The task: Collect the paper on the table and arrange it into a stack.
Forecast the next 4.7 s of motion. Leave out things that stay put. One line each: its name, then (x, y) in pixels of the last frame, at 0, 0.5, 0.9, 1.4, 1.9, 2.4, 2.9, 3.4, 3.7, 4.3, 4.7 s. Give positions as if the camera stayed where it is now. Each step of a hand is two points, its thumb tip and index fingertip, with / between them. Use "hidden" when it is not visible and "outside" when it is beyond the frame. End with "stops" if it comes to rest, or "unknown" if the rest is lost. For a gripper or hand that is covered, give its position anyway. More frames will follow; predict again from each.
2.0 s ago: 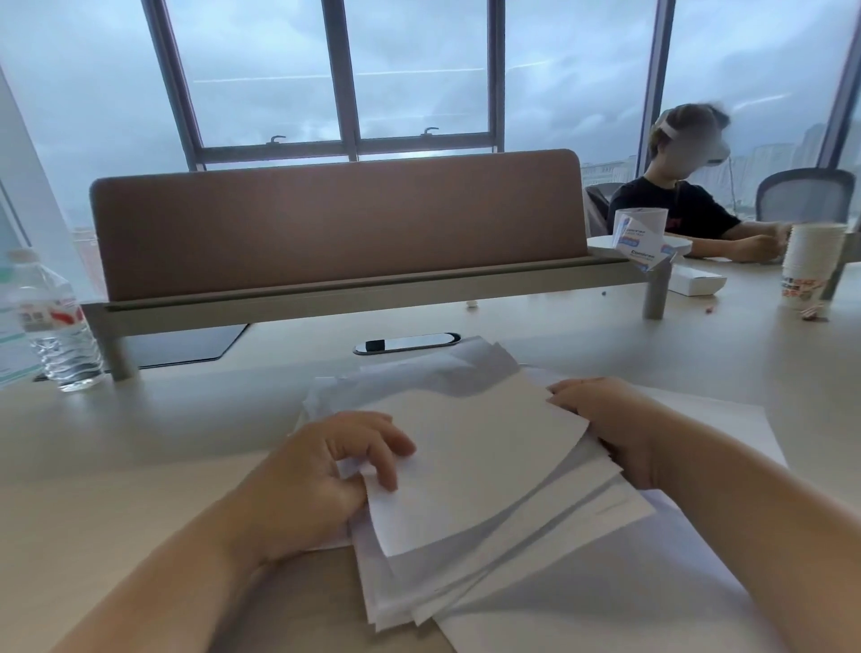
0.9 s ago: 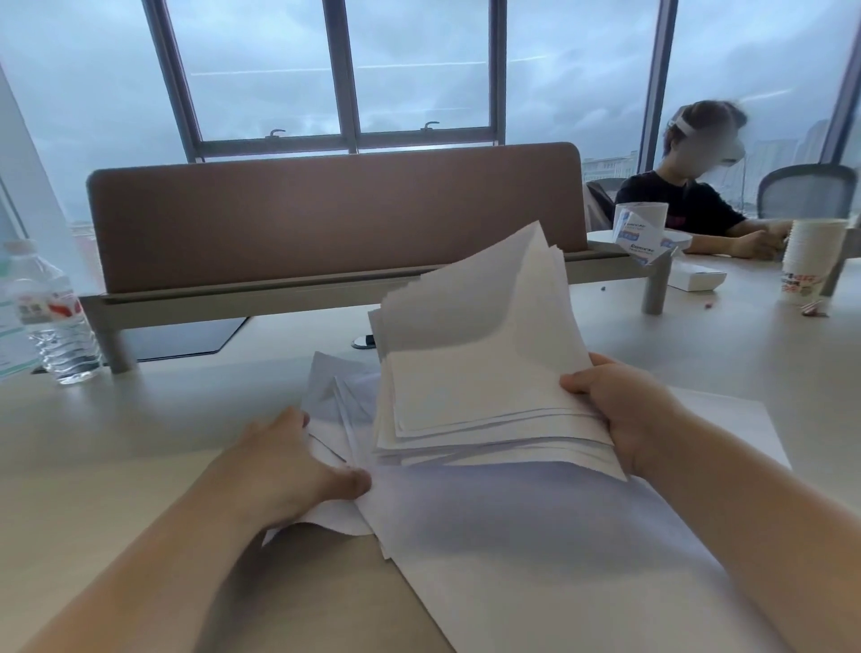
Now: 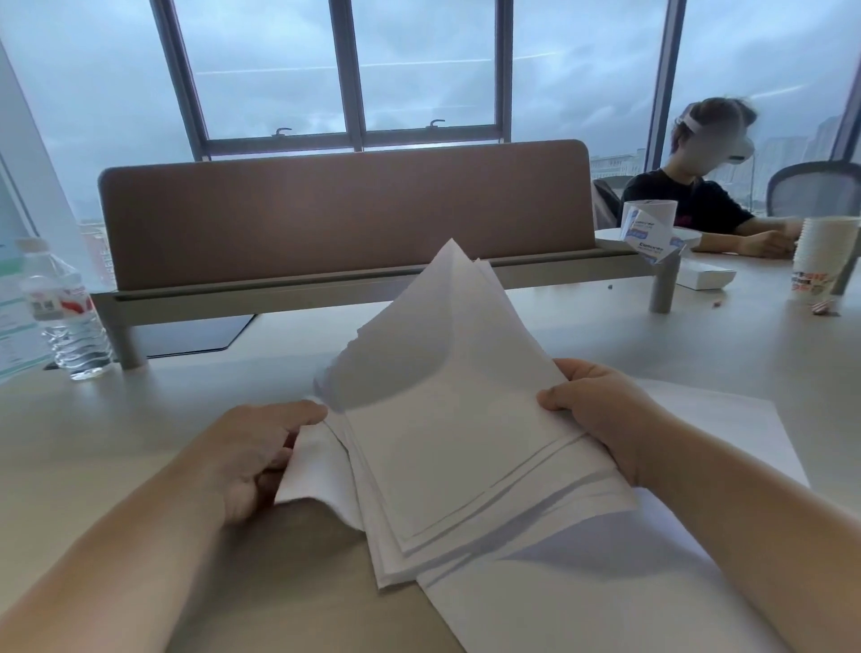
stack of white paper: (464, 424) (463, 432) (472, 419) (473, 434) (474, 420) (470, 450) (476, 394) (481, 403) (481, 408) (471, 415) (473, 384)
white paper sheet: (326, 464) (328, 480) (321, 472) (347, 215) (450, 479) (457, 449) hidden hidden hidden hidden hidden
left hand: (327, 414)/(317, 429) (311, 434)/(304, 453) (291, 435)/(282, 450) (319, 356)/(328, 355) (332, 418)/(369, 414) (355, 437)/(369, 401) (352, 444)/(323, 410) (360, 450)/(313, 405) (344, 425)/(315, 413) (346, 441)/(347, 445) (341, 430)/(341, 444)
right hand: (547, 405)/(521, 382) (553, 408)/(525, 386) (558, 406)/(532, 388) (555, 410)/(528, 397) (557, 410)/(531, 394) (536, 398)/(524, 404) (554, 392)/(536, 366) (558, 400)/(537, 373) (556, 401)/(532, 375) (547, 403)/(524, 376) (560, 395)/(541, 370)

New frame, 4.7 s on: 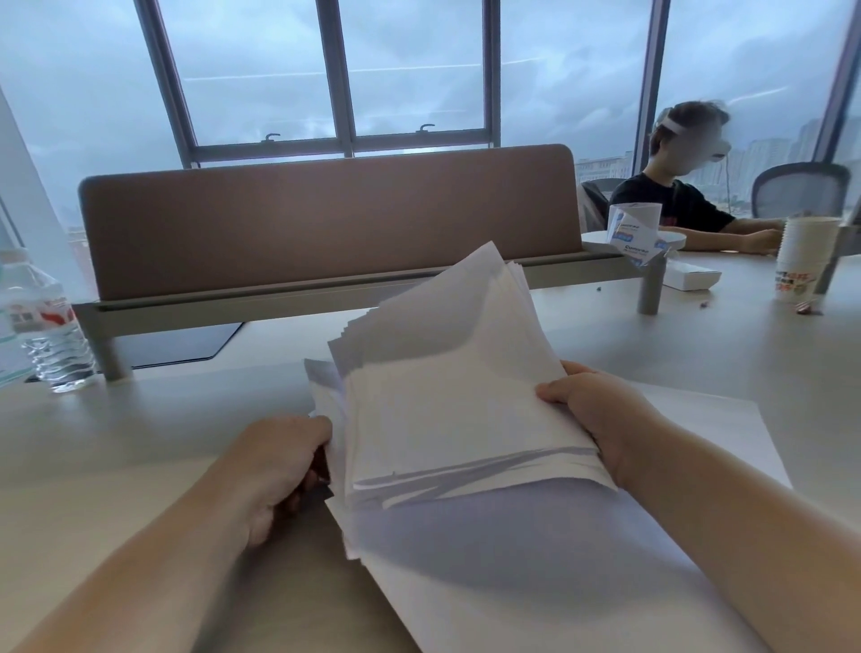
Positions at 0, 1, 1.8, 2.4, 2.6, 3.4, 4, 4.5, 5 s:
stack of white paper: (460, 390) (468, 432) (458, 470) (473, 371) (462, 385) (460, 366) (473, 359) (464, 399) (455, 410)
white paper sheet: (330, 417) (134, 299) (445, 450) hidden hidden hidden hidden hidden hidden
few white paper sheets: hidden (318, 441) (318, 441) (318, 441) (335, 433) (335, 435) (317, 416) (305, 417) (286, 398)
left hand: (326, 440)/(326, 455) (109, 366)/(131, 384) (360, 425)/(353, 454) (376, 466)/(350, 431) (365, 436)/(337, 394) (328, 431)/(317, 438) (276, 409)/(282, 406) (271, 416)/(278, 423) (283, 426)/(267, 419)
right hand: (547, 400)/(528, 375) (542, 407)/(518, 392) (515, 426)/(512, 431) (559, 394)/(542, 384) (548, 401)/(532, 387) (544, 398)/(529, 386) (554, 390)/(537, 374) (547, 402)/(524, 384) (542, 407)/(516, 393)

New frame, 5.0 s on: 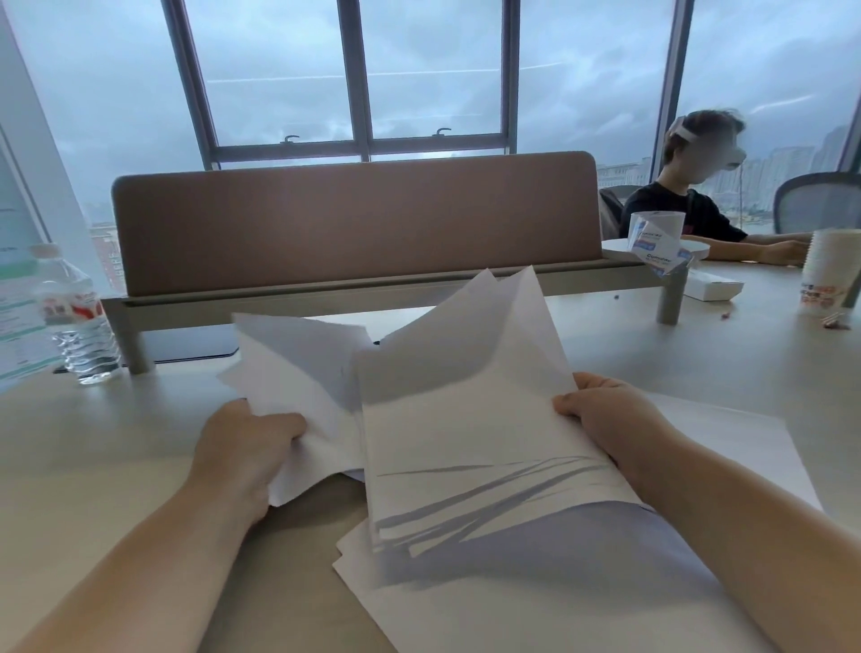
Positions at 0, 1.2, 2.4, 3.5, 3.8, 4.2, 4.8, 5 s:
stack of white paper: (474, 415) (482, 435) (481, 399) (467, 374) (525, 349) (522, 357) stops
few white paper sheets: (307, 397) (192, 415) (414, 358) (458, 327) hidden hidden hidden hidden
pair of white paper sheets: (538, 579) (538, 579) (538, 579) (538, 579) (538, 579) (545, 548) (520, 541) (464, 488)
left hand: (303, 424)/(288, 418) (212, 421)/(198, 419) (349, 404)/(348, 417) (342, 392)/(362, 401) (397, 462)/(363, 433) (434, 484)/(414, 444) (410, 486)/(404, 498) (335, 432)/(325, 455)
right hand: (562, 414)/(536, 399) (567, 421)/(544, 411) (556, 394)/(533, 366) (542, 408)/(538, 393) (570, 397)/(562, 397) (565, 400)/(563, 394) (570, 396)/(568, 388) (572, 392)/(572, 386)

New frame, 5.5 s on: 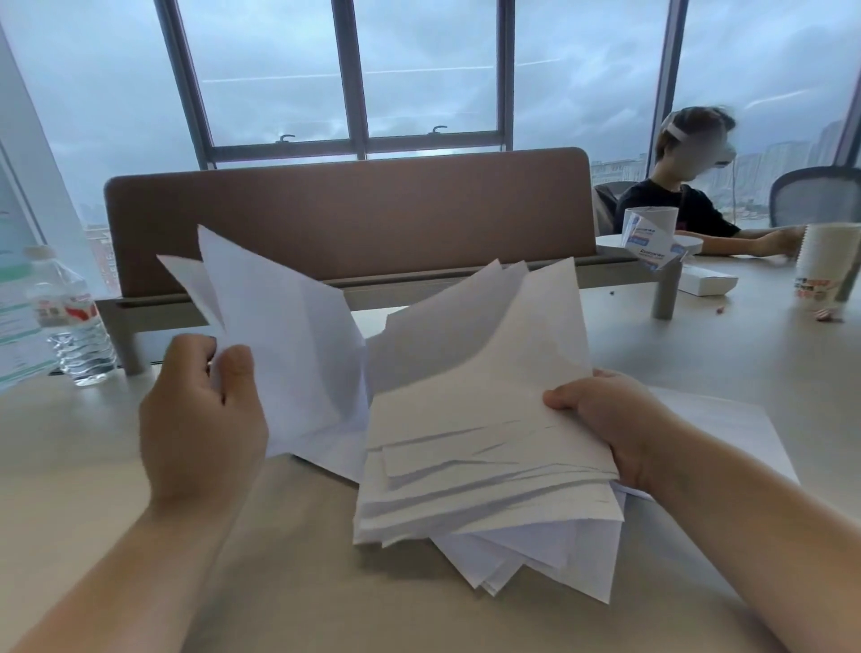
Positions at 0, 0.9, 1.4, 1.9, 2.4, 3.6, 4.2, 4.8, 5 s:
stack of white paper: (482, 411) (478, 436) (503, 365) (511, 358) (510, 366) (489, 458) (483, 453) (488, 381) (505, 357)
pair of white paper sheets: (282, 337) (454, 409) hidden hidden hidden hidden hidden hidden hidden
white paper sheet: (518, 539) (518, 539) (518, 539) (426, 479) (419, 480) (435, 378) (449, 413) hidden hidden
white paper sheet: hidden hidden hidden hidden hidden (522, 542) (522, 542) (522, 542) (438, 468)
left hand: (230, 350)/(227, 366) (402, 454)/(410, 442) (393, 474)/(403, 437) (354, 462)/(295, 430) (300, 439)/(287, 428) (373, 453)/(391, 443) (387, 469)/(422, 467) (346, 439)/(296, 420) (370, 471)/(305, 441)
right hand: (552, 407)/(543, 392) (537, 420)/(524, 400) (568, 386)/(556, 384) (571, 386)/(565, 380) (567, 388)/(563, 379) (560, 418)/(540, 410) (543, 403)/(530, 403) (557, 394)/(548, 374) (570, 384)/(562, 373)

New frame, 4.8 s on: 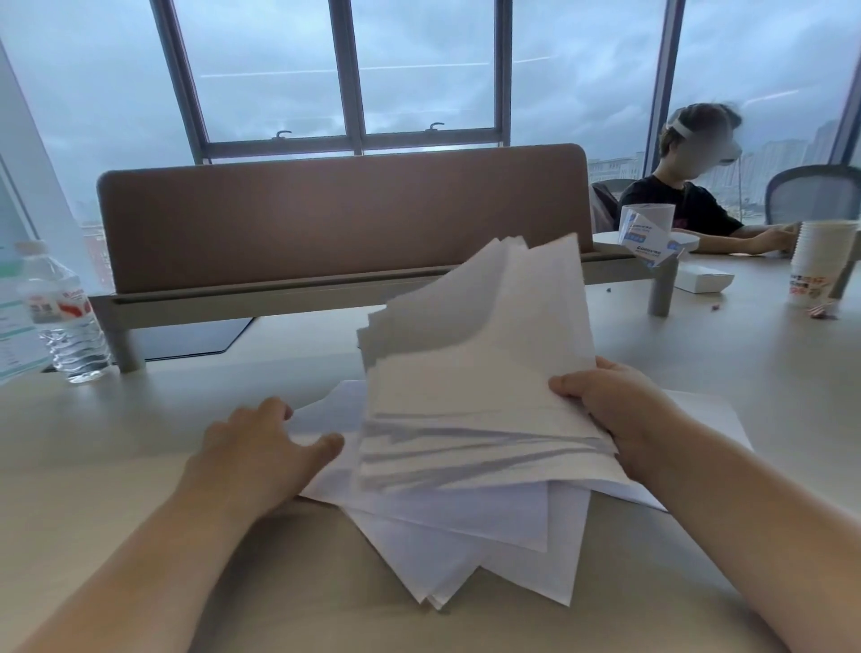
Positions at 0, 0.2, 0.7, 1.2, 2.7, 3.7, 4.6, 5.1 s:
stack of white paper: (484, 377) (501, 353) (503, 362) (500, 367) (496, 381) (478, 451) (493, 355) (496, 368)
white paper sheet: (437, 495) (434, 464) (429, 473) (432, 483) (477, 503) (472, 444) hidden hidden
few white paper sheets: (424, 559) (424, 559) (424, 559) (424, 559) (424, 559) (424, 559) (475, 495) (457, 495)
left hand: (342, 435)/(292, 417) (366, 467)/(301, 437) (337, 464)/(295, 437) (340, 469)/(305, 441) (368, 468)/(336, 437) (392, 497)/(427, 472) (360, 475)/(307, 472) (314, 430)/(292, 459)
right hand: (553, 390)/(544, 370) (567, 380)/(558, 369) (567, 385)/(563, 365) (565, 386)/(560, 368) (566, 392)/(559, 374) (553, 413)/(549, 401) (563, 392)/(561, 385) (564, 394)/(565, 388)

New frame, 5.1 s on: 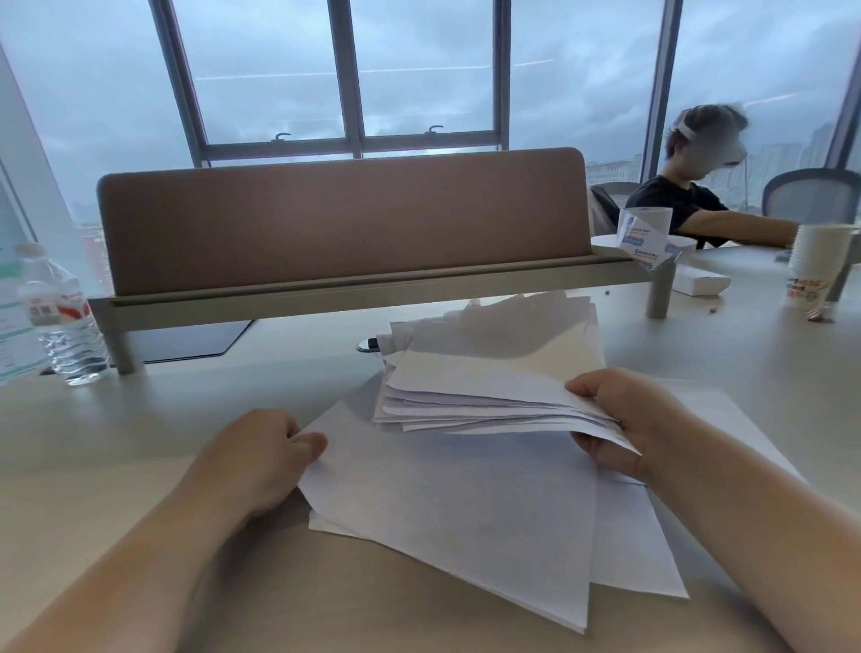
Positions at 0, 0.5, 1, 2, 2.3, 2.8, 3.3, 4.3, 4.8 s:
stack of white paper: (495, 370) (493, 392) (484, 425) (494, 439) (488, 437) (483, 429) (469, 452) (490, 355) (488, 381)
few white paper sheets: (457, 498) (305, 364) (387, 382) (446, 427) (439, 408) (441, 456) (462, 439) hidden hidden
white paper sheet: (630, 539) (630, 539) (630, 539) (630, 539) (630, 539) (630, 539) (630, 539) (503, 514) (291, 364)
left hand: (314, 432)/(292, 462) (231, 349)/(240, 372) (333, 365)/(329, 386) (380, 465)/(416, 433) (333, 415)/(352, 388) (360, 455)/(377, 425) (373, 457)/(394, 410) (393, 495)/(368, 487) (195, 346)/(179, 347)
right hand: (563, 396)/(563, 390) (561, 400)/(556, 394) (549, 402)/(537, 389) (549, 401)/(540, 402) (551, 397)/(545, 399) (551, 397)/(541, 398) (539, 430)/(523, 422) (566, 398)/(571, 383) (569, 396)/(558, 386)

